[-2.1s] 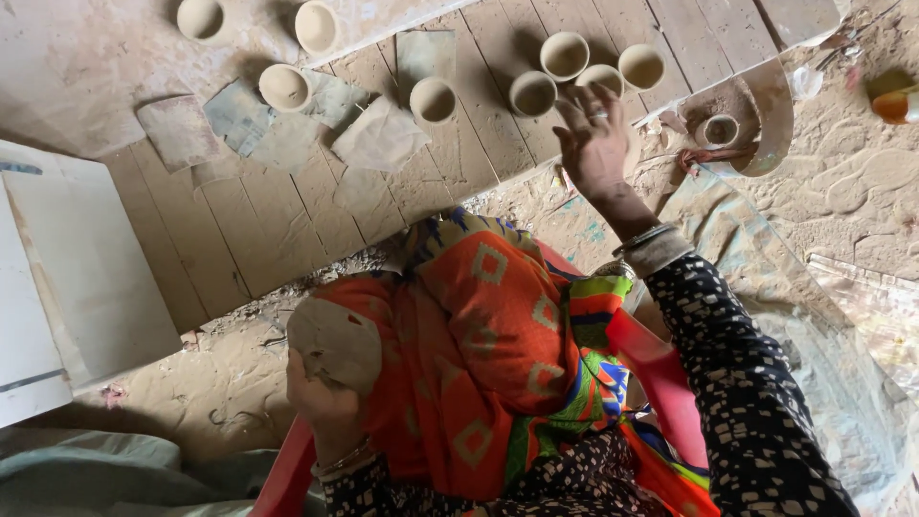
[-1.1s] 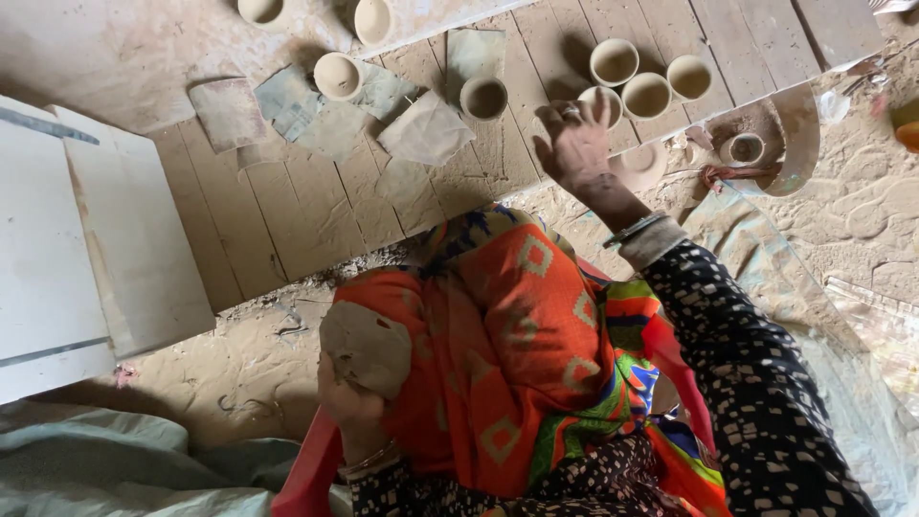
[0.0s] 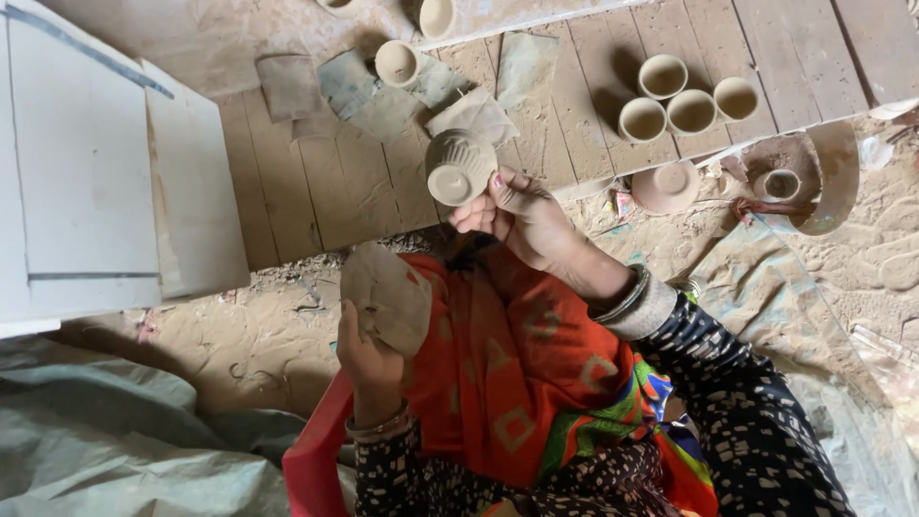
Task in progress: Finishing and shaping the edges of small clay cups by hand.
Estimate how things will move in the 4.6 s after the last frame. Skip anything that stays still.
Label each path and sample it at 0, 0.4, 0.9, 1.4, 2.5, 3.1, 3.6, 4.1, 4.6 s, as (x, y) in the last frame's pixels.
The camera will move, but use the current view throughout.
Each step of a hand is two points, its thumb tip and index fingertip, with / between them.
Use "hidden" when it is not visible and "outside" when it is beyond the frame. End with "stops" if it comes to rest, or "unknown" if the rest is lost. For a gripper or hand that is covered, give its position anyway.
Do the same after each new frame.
small clay cup: (459, 167) (469, 235) (504, 263) hidden (507, 273) (521, 261) (519, 265) (517, 269) (515, 273)
worn piece of sandpaper: (386, 297) (394, 270) (392, 289) hidden (521, 334) (518, 318) (516, 319) stops
left hand: (342, 304)/(364, 268) (372, 287)/(388, 246) (407, 331)/(385, 266) (543, 330)/(560, 272) (468, 239)/(493, 202) (482, 257)/(488, 219) (549, 350)/(576, 339) (564, 306)/(562, 245) (500, 281)/(500, 232)
right hand: (499, 173)/(472, 186) (491, 198)/(443, 228) (493, 205)/(468, 267) (506, 308)/(486, 289) (509, 266)/(490, 250) (522, 277)/(510, 248) (504, 291)/(495, 276) (515, 290)/(499, 279) (512, 290)/(505, 257)

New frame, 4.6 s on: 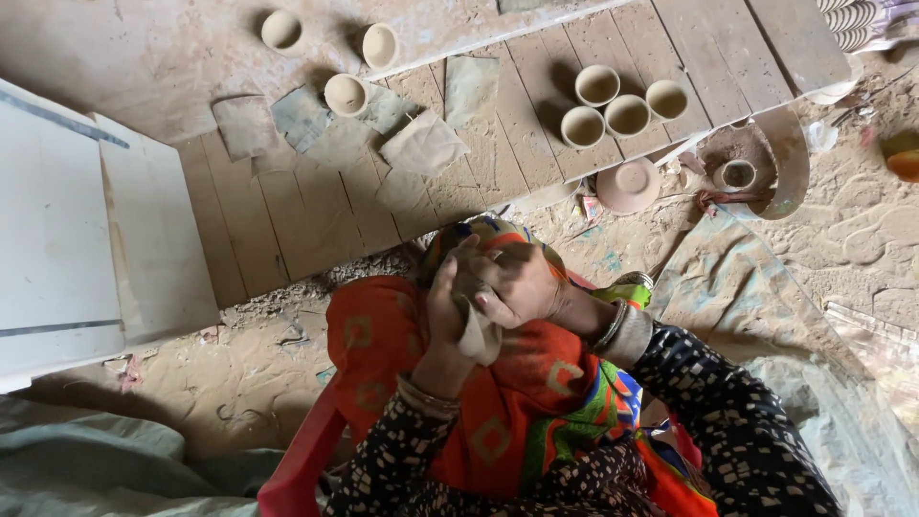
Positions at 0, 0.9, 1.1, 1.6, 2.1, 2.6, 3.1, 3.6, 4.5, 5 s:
small clay cup: (481, 280) hidden hidden (515, 259) (499, 277) (498, 270) (492, 279) (506, 262) (514, 244) (516, 258)
worn piece of sandpaper: (477, 327) (489, 339) (492, 342) (393, 282) (443, 301) (443, 312) (412, 269) (465, 305) (490, 300) (384, 273)
left hand: (461, 288)/(458, 241) (488, 291)/(474, 244) (428, 254)/(438, 217) (366, 253)/(379, 218) (516, 316)/(514, 285) (512, 308)/(505, 287) (476, 312)/(490, 289) (516, 293)/(509, 265) (486, 278)/(501, 251) (391, 284)/(385, 243)
right hand: (480, 297)/(471, 266) (476, 292)/(462, 266) (473, 311)/(466, 293) (531, 223)/(492, 246) (507, 251)/(481, 260) (506, 234)/(483, 252) (491, 257)/(475, 251) (516, 226)/(494, 240) (512, 233)/(496, 219) (511, 212)/(481, 269)

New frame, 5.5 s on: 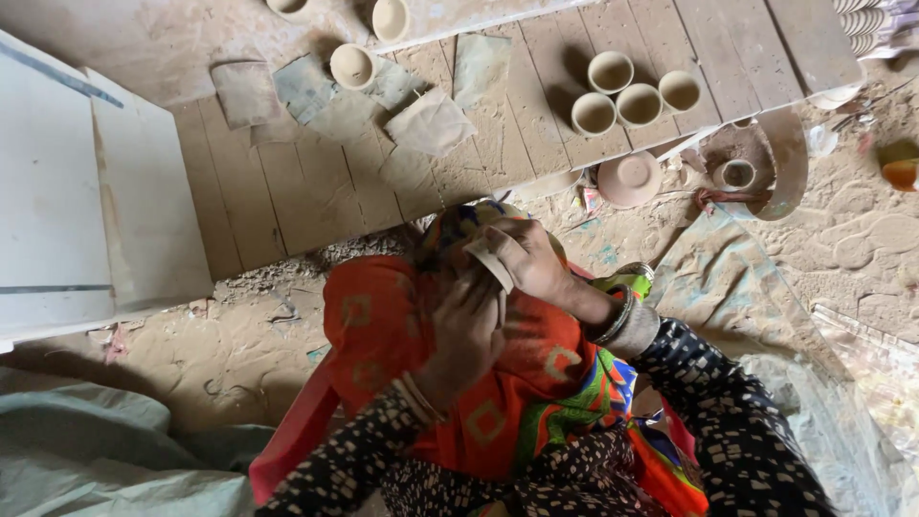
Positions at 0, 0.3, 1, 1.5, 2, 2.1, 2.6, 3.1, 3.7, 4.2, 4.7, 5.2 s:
small clay cup: (491, 261) (499, 253) (496, 257) (544, 127) (431, 236) (486, 183) (514, 239) (521, 239) (514, 239) (508, 242) (525, 201) (517, 228)
worn piece of sandpaper: (492, 294) (503, 287) (501, 294) (355, 238) (415, 253) (382, 249) (372, 265) (400, 275) (393, 262) (415, 256) (644, 297) (384, 280)
left hand: (509, 316)/(510, 291) (503, 288)/(506, 254) (521, 299)/(519, 276) (333, 225)/(362, 213) (372, 234)/(402, 213) (333, 239)/(366, 212) (341, 258)/(350, 227) (385, 276)/(392, 249) (401, 276)/(392, 244) (427, 276)/(413, 231) (660, 293)/(681, 228) (369, 272)/(355, 252)
right hand: (491, 233)/(474, 245) (517, 216)/(486, 223) (492, 244)/(485, 234) (517, 151)/(540, 103) (434, 265)/(423, 233) (478, 207)/(475, 169) (519, 192)/(485, 226) (524, 184)/(487, 232) (524, 188)/(478, 243) (519, 202)/(476, 236) (535, 165)/(493, 189) (533, 185)/(491, 201)

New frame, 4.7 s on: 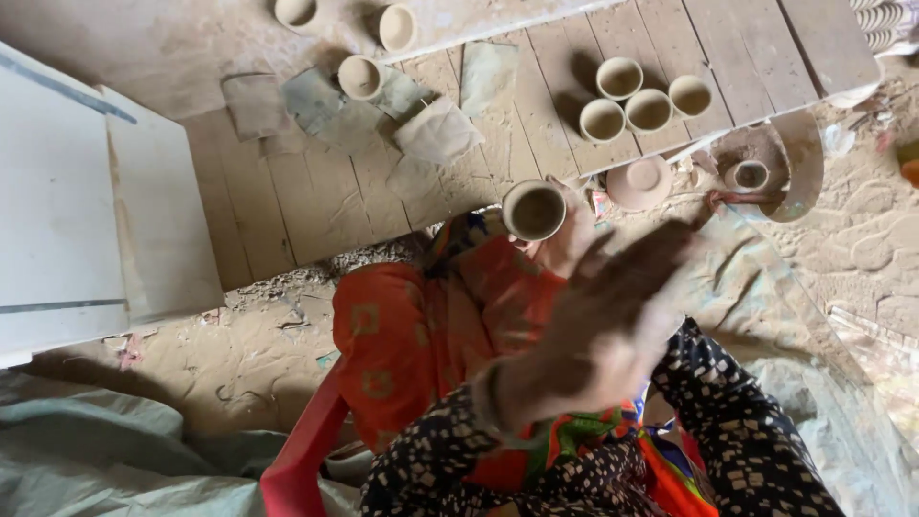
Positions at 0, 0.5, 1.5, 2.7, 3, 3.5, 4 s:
small clay cup: (534, 211) (526, 239) (510, 278) (501, 264) (508, 278) stops
worn piece of sandpaper: (653, 316) (392, 288) (477, 300) (491, 288) (498, 305) stops
left hand: (669, 312)/(692, 249) (378, 281)/(364, 261) (518, 308)/(518, 289) (496, 298)/(511, 269) (515, 315)/(517, 299) (509, 303)/(520, 285) (520, 315)/(519, 314)
right hand: (544, 176)/(502, 199) (542, 196)/(500, 211) (510, 249)/(493, 265) (506, 239)/(493, 245) (502, 263)/(489, 268) (516, 255)/(498, 253) (501, 255)/(492, 266)

